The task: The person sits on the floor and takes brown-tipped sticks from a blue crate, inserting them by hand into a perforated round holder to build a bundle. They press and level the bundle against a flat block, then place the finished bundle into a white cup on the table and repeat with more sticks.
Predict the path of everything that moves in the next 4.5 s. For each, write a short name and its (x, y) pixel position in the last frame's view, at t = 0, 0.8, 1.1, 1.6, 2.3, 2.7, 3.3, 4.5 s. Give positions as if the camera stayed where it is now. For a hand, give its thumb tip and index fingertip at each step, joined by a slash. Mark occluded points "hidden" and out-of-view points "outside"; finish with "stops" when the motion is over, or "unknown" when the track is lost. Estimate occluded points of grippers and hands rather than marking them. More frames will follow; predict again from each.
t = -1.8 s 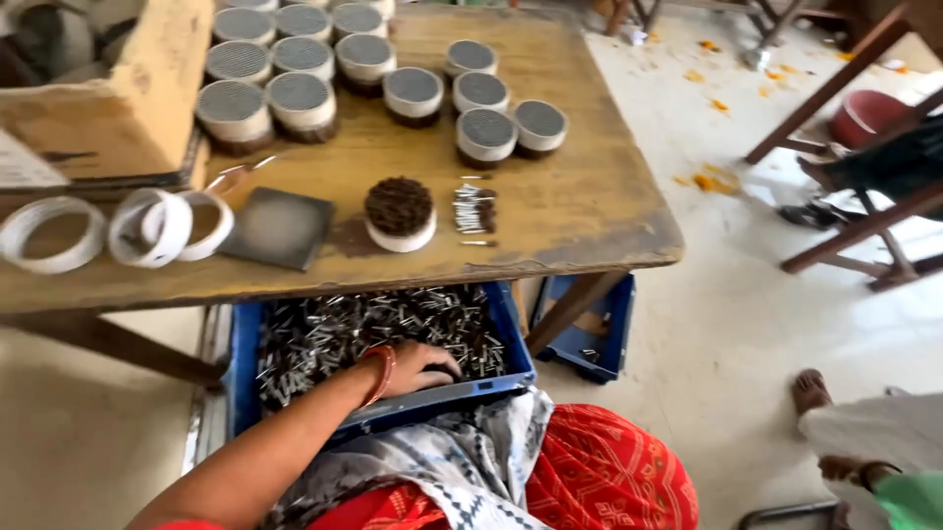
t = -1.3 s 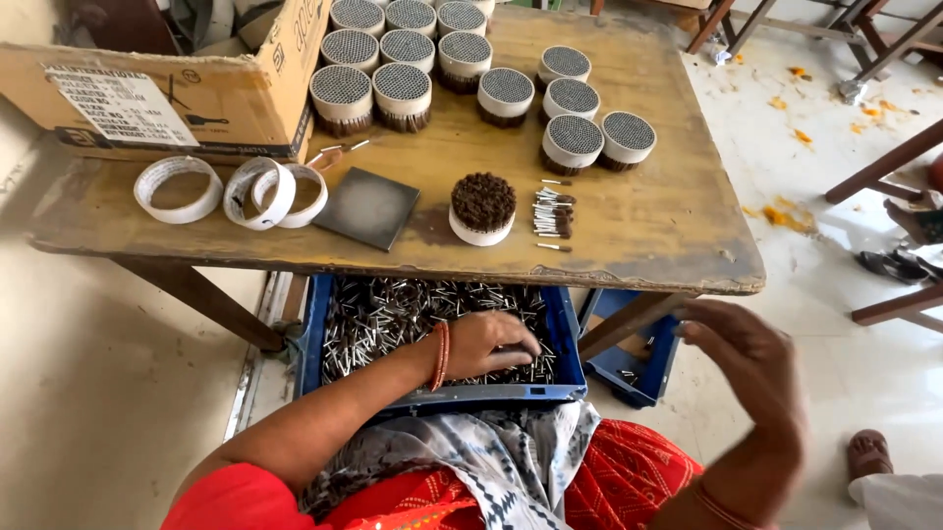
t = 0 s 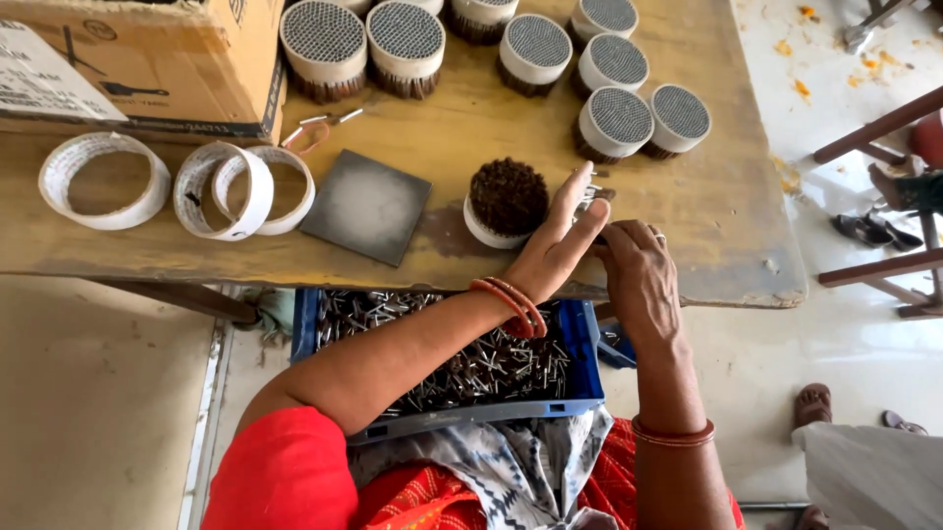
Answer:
brown brush bundle in white ring: (505, 203) (505, 203) (505, 203) (525, 215) (534, 227) (535, 235) (535, 230) (518, 209)
small bunch of brown-tipped sticks: (598, 233) (595, 252) (592, 254) (574, 267) (539, 245) (552, 259) hidden hidden
small bunch of brown-tipped sticks: (598, 194) (598, 194) (598, 194) (598, 194) (598, 194) (598, 194) hidden (606, 214)
left hand: (599, 207)/(584, 165) (582, 275)/(582, 256) (571, 271)/(578, 258) (537, 262)/(502, 160) (535, 290)/(528, 162) (539, 296)/(527, 157) (549, 281)/(499, 141) (543, 242)/(489, 143)
right hand: (598, 253)/(595, 232) (586, 278)/(593, 246) (588, 274)/(594, 252) (590, 276)/(570, 260) (556, 270)/(528, 251) (561, 272)/(536, 255) (495, 290)/(532, 172) (625, 211)/(629, 197)

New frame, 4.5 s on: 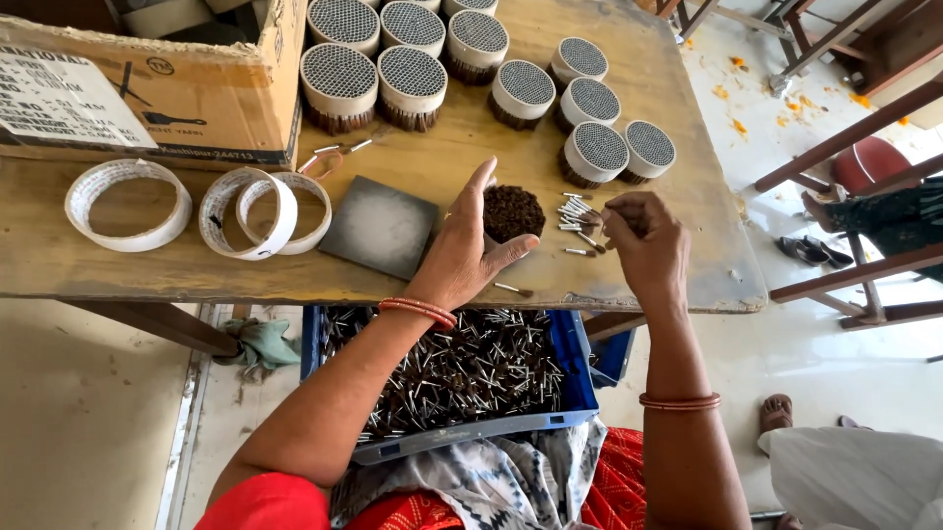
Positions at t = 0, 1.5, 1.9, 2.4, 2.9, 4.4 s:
brown brush bundle in white ring: (510, 218) (529, 230) stops
small bunch of brown-tipped sticks: (585, 222) (593, 250) (599, 264) (597, 262) (579, 259) (578, 250)
left hand: (535, 244)/(484, 159) (604, 275)/(610, 228) (606, 219)/(588, 182) (607, 235)/(596, 189) (583, 276)/(577, 243) (539, 267)/(537, 257)
right hand: (602, 218)/(604, 206) (620, 238)/(621, 209) (663, 244)/(640, 205) (596, 265)/(593, 252) (594, 273)/(591, 257) (584, 249)/(577, 240)

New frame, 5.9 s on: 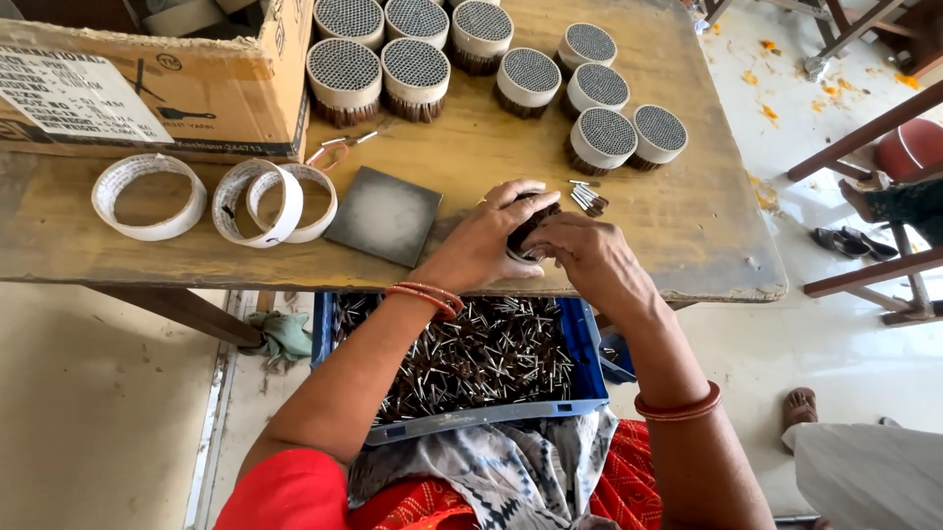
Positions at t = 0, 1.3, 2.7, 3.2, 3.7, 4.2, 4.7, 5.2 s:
brown brush bundle in white ring: (529, 231) (531, 232) (518, 228) (509, 244) (522, 221) (521, 218) (523, 220) (509, 219)
left hand: (537, 278)/(554, 196) (553, 284)/(524, 151) (516, 252)/(500, 188) (498, 273)/(490, 193) (507, 239)/(515, 170) (488, 262)/(511, 185) (499, 247)/(508, 189) (488, 238)/(508, 180)
right hand: (547, 252)/(528, 242) (549, 245)/(565, 191) (529, 259)/(529, 183) (517, 285)/(524, 195) (536, 253)/(547, 186) (528, 266)/(528, 190) (539, 253)/(543, 189) (514, 264)/(514, 182)

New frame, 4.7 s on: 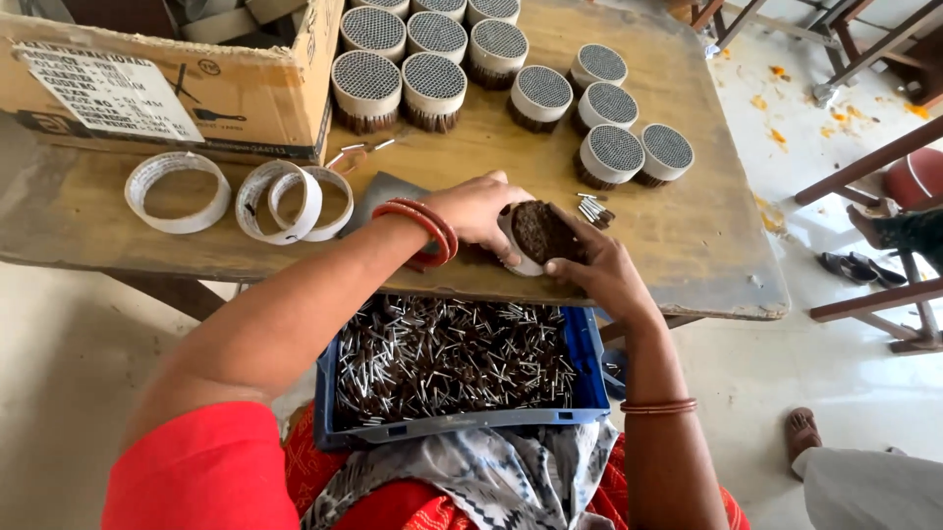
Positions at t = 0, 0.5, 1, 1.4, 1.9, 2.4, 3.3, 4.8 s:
brown brush bundle in white ring: (536, 237) (522, 240) (535, 229) (555, 249) (550, 236) (556, 239) (550, 232) (540, 226)
left hand: (510, 262)/(523, 206) (500, 252)/(524, 198) (543, 245)/(541, 215) (558, 266)/(544, 234) (535, 272)/(550, 220) (547, 284)/(553, 231) (557, 278)/(571, 216) (565, 250)/(526, 169)
right hand: (549, 270)/(557, 208) (524, 279)/(529, 199) (572, 264)/(568, 214) (572, 264)/(570, 235) (553, 280)/(567, 227) (563, 277)/(563, 239) (579, 288)/(551, 243) (604, 244)/(605, 233)

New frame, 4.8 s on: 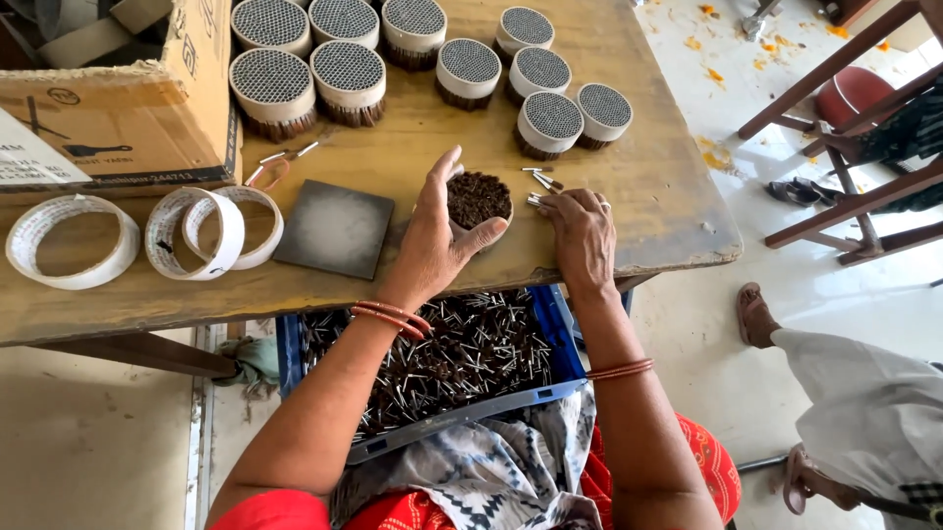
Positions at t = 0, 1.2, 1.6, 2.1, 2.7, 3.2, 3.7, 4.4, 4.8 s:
brown brush bundle in white ring: (476, 206) (477, 207) (478, 208) (483, 205) (479, 213) (490, 225) (484, 220) (473, 213) (466, 218)
small bunch of brown-tipped sticks: (545, 185) (561, 193) (575, 190) (509, 229) (527, 254) (497, 249) hidden hidden hidden
left hand: (505, 226)/(450, 148) (496, 217)/(453, 156) (498, 221)/(455, 158) (492, 235)/(491, 219) (508, 231)/(457, 155) (503, 269)/(500, 182) (486, 271)/(494, 183) (495, 251)/(430, 145) (471, 256)/(428, 157)
right hand: (546, 210)/(546, 199) (570, 197)/(573, 195) (581, 195)/(579, 187) (522, 227)/(517, 218) (536, 248)/(525, 242) (513, 241)/(493, 234) (491, 249)/(479, 241) (453, 266)/(477, 164) (489, 235)/(501, 145)

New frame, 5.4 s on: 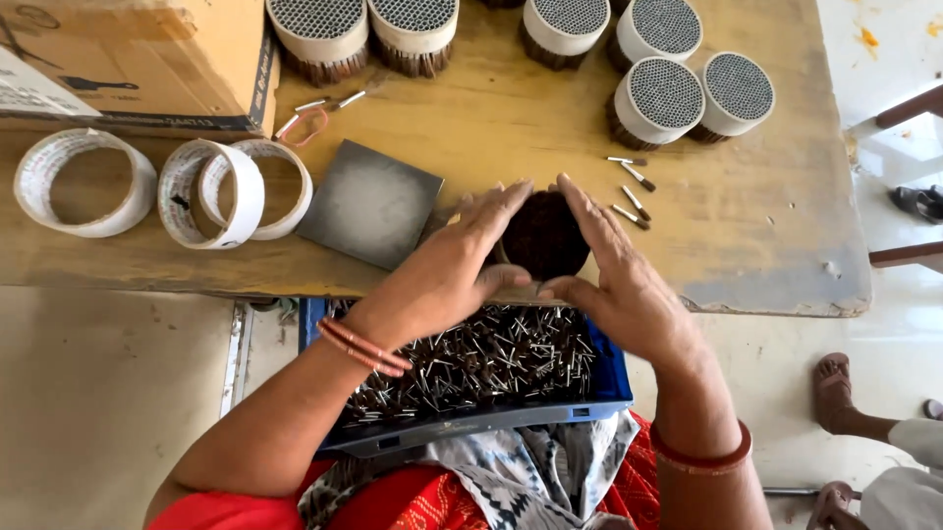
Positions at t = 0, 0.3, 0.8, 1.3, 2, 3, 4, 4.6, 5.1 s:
brown brush bundle in white ring: (542, 238) (547, 264) (530, 226) (533, 217) (517, 226) (518, 215) (482, 211) (361, 249) (361, 249)
white ring with black mark: (211, 194) (211, 194) (211, 194) (211, 194) (211, 194) (211, 194) (211, 194) (181, 225) outside
white ring: (259, 188) (259, 188) (259, 188) (259, 188) (259, 188) (259, 188) (259, 188) (259, 188) (35, 147)
left hand: (529, 285)/(522, 186) (526, 295)/(525, 193) (495, 262)/(530, 173) (495, 250)/(516, 166) (514, 186)/(515, 176) (485, 215)/(494, 158) (499, 285)/(473, 174) (310, 267)/(199, 207) (72, 250)/outside
right hand: (545, 298)/(563, 188) (546, 313)/(578, 207) (527, 285)/(545, 179) (556, 274)/(566, 178) (527, 283)/(539, 176) (527, 277)/(535, 162) (571, 307)/(596, 233) (691, 366)/(684, 349) (682, 346)/(674, 337)

